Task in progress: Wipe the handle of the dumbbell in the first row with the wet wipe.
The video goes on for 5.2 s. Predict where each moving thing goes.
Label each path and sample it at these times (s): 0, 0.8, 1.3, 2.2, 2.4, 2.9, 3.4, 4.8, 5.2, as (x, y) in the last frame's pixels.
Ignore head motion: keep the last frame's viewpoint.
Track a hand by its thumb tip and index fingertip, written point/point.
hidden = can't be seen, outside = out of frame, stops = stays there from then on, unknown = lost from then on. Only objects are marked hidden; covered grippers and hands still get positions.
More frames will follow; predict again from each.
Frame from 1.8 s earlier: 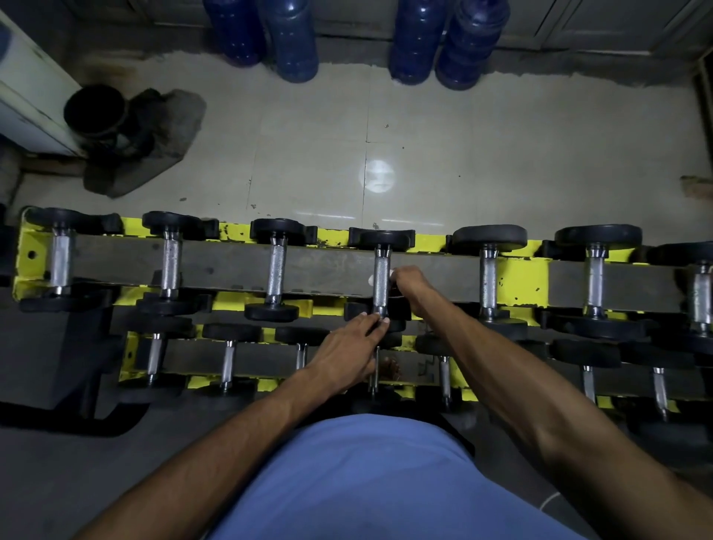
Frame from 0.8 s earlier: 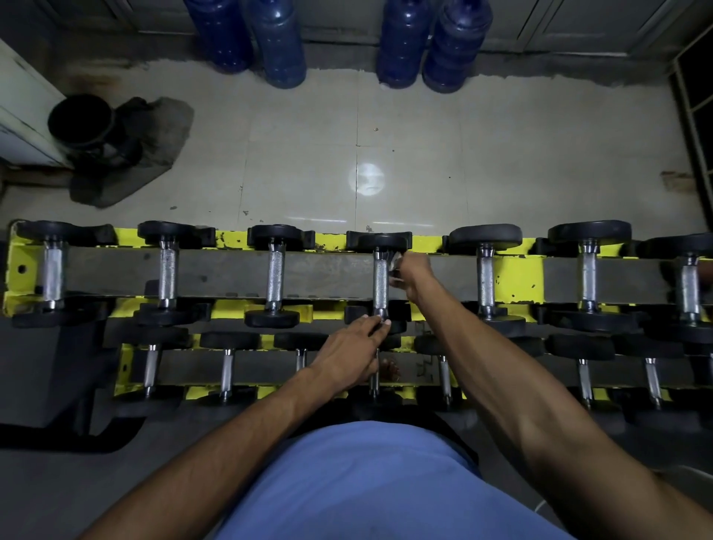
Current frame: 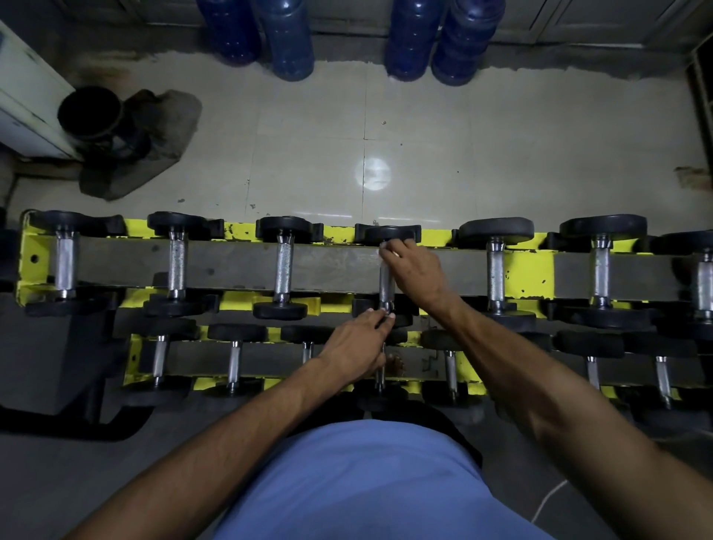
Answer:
white wet wipe: (383, 246) (378, 302) (379, 294) (392, 303) (376, 305) (378, 279) (381, 255) (498, 292) (498, 278)
left hand: (382, 348)/(392, 307) (384, 357)/(392, 313) (381, 357)/(392, 311) (379, 359)/(389, 312) (378, 363)/(388, 316) (382, 371)/(390, 316) (376, 369)/(392, 315) (522, 357)/(530, 309) (522, 361)/(527, 313)
right hand: (398, 269)/(386, 250) (381, 294)/(380, 293) (390, 296)/(384, 286) (396, 308)/(400, 310) (381, 303)/(382, 301) (398, 263)/(388, 257) (401, 253)/(384, 251) (512, 295)/(493, 285) (517, 280)/(497, 276)

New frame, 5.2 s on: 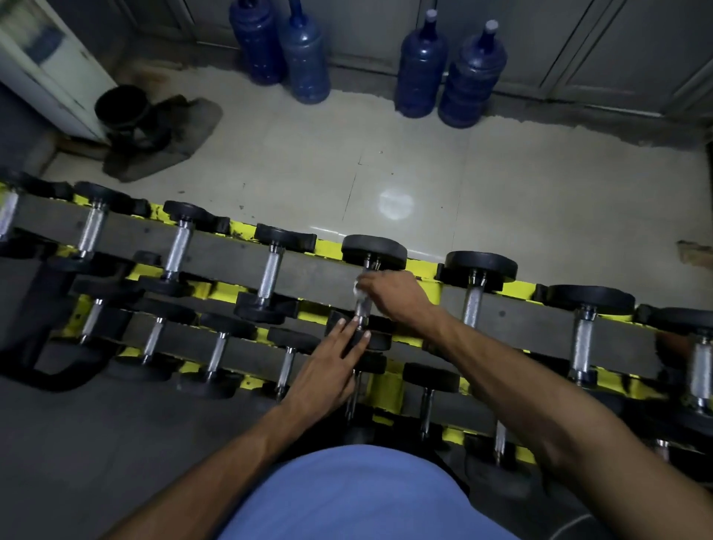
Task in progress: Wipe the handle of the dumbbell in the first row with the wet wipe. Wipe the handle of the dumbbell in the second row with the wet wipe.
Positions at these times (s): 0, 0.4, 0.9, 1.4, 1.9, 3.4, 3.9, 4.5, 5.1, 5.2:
white wet wipe: (359, 292) (361, 316) (373, 313) (372, 307) (379, 277) hidden (353, 314) (359, 293) (366, 272) (364, 263)
right hand: (375, 297)/(360, 290) (369, 319)/(371, 314) (376, 325)/(372, 325) (374, 320)/(374, 322) (379, 276)/(381, 278) (347, 314)/(350, 312) (370, 324)/(360, 322) (379, 289)/(375, 281) (370, 280)/(369, 273) (375, 280)/(370, 269)

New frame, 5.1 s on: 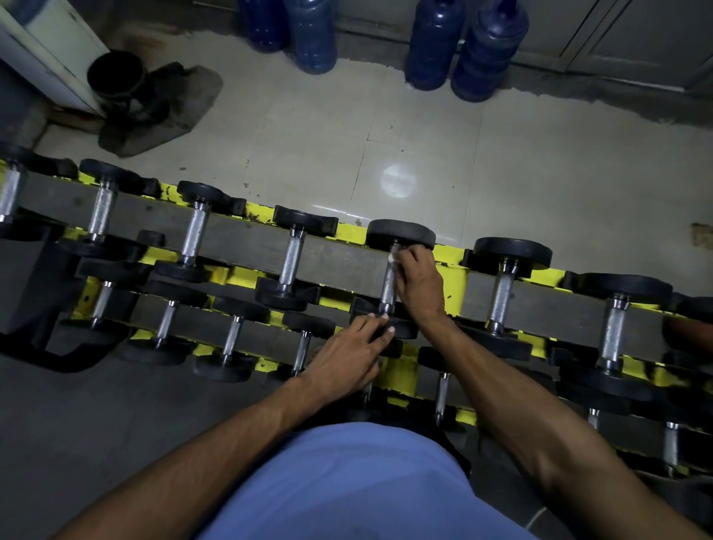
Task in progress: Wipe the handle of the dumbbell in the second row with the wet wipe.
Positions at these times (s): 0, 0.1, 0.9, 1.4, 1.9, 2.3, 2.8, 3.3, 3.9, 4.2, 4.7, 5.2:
white wet wipe: (394, 258) (391, 249) hidden hidden (401, 301) (397, 303) hidden hidden (383, 280) (406, 262) (389, 257) (380, 252)
right hand: (398, 267)/(397, 259) (402, 267)/(397, 255) (389, 286)/(380, 284) (375, 301)/(370, 299) (404, 312)/(397, 308) (395, 312)/(402, 312) (370, 306)/(375, 300) (370, 303)/(375, 302) (393, 295)/(391, 287) (402, 263)/(401, 263) (408, 256)/(400, 254) (392, 268)/(391, 255)

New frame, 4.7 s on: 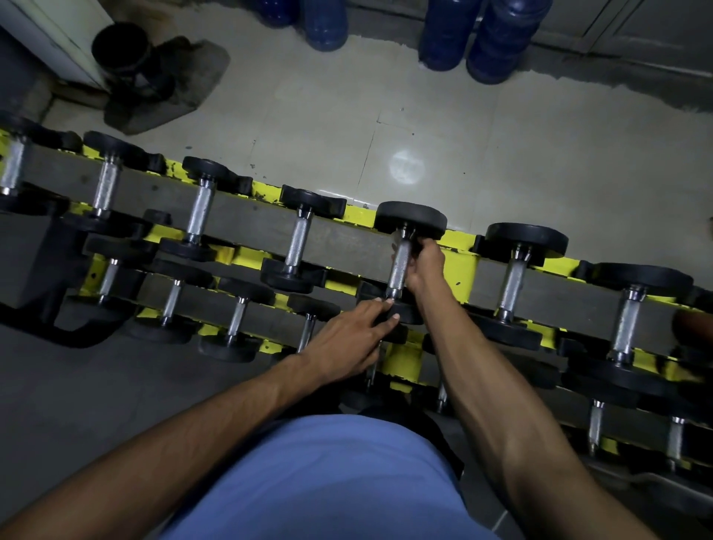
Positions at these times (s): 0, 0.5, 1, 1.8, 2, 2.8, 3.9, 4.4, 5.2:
white wet wipe: (398, 242) (389, 235) (381, 269) hidden hidden (405, 279) (394, 241) (398, 232) hidden
right hand: (417, 241)/(409, 239) (401, 253)/(400, 239) (399, 279)/(395, 276) (404, 261)/(391, 258) (397, 289)/(387, 287) (407, 278)/(407, 283) (415, 251)/(417, 241) (406, 258)/(399, 241) (386, 285)/(387, 285)

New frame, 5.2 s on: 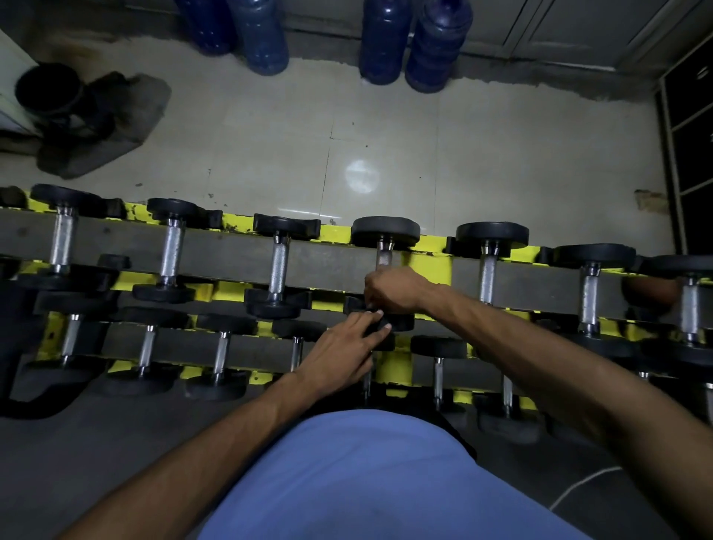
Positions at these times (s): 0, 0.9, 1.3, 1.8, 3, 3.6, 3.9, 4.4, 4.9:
white wet wipe: hidden (373, 259) hidden hidden (447, 292) (478, 306) (477, 306) (475, 305) (492, 304)
left hand: (370, 355)/(387, 320) (367, 355)/(384, 319) (367, 354)/(384, 320) (365, 359)/(382, 322) (436, 347)/(440, 317) (501, 375)/(506, 327) (501, 376)/(506, 327) (493, 378)/(502, 328) (488, 379)/(499, 328)
right hand: (373, 297)/(373, 297) (394, 263)/(387, 251) (381, 262)/(377, 254) (374, 280)/(379, 284) (449, 286)/(446, 286) (488, 308)/(484, 311) stops

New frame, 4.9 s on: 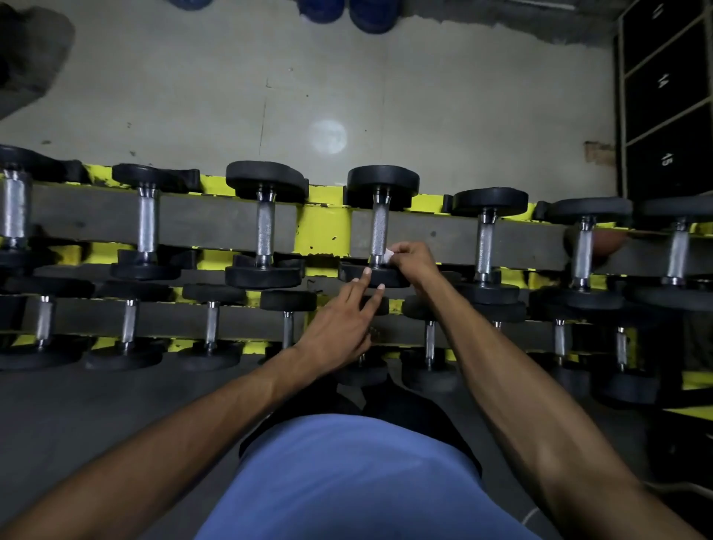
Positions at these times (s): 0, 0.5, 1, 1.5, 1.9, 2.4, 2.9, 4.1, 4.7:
white wet wipe: (388, 256) (380, 255) (373, 254) (366, 253) (363, 224) (383, 213) (371, 199) (360, 256) (365, 235)
left hand: (367, 332)/(378, 280) (377, 328)/(381, 279) (384, 330)/(382, 279) (374, 333)/(379, 280) (371, 332)/(380, 279) (373, 324)/(383, 278) (376, 318)/(384, 278) stops
right hand: (386, 262)/(381, 259) (369, 262)/(370, 257) (373, 260)/(375, 259) (391, 262)/(375, 256) (388, 233)/(377, 227) (394, 216)/(390, 212) (400, 214)/(377, 202) (387, 260)/(380, 265) (397, 237)/(371, 241)

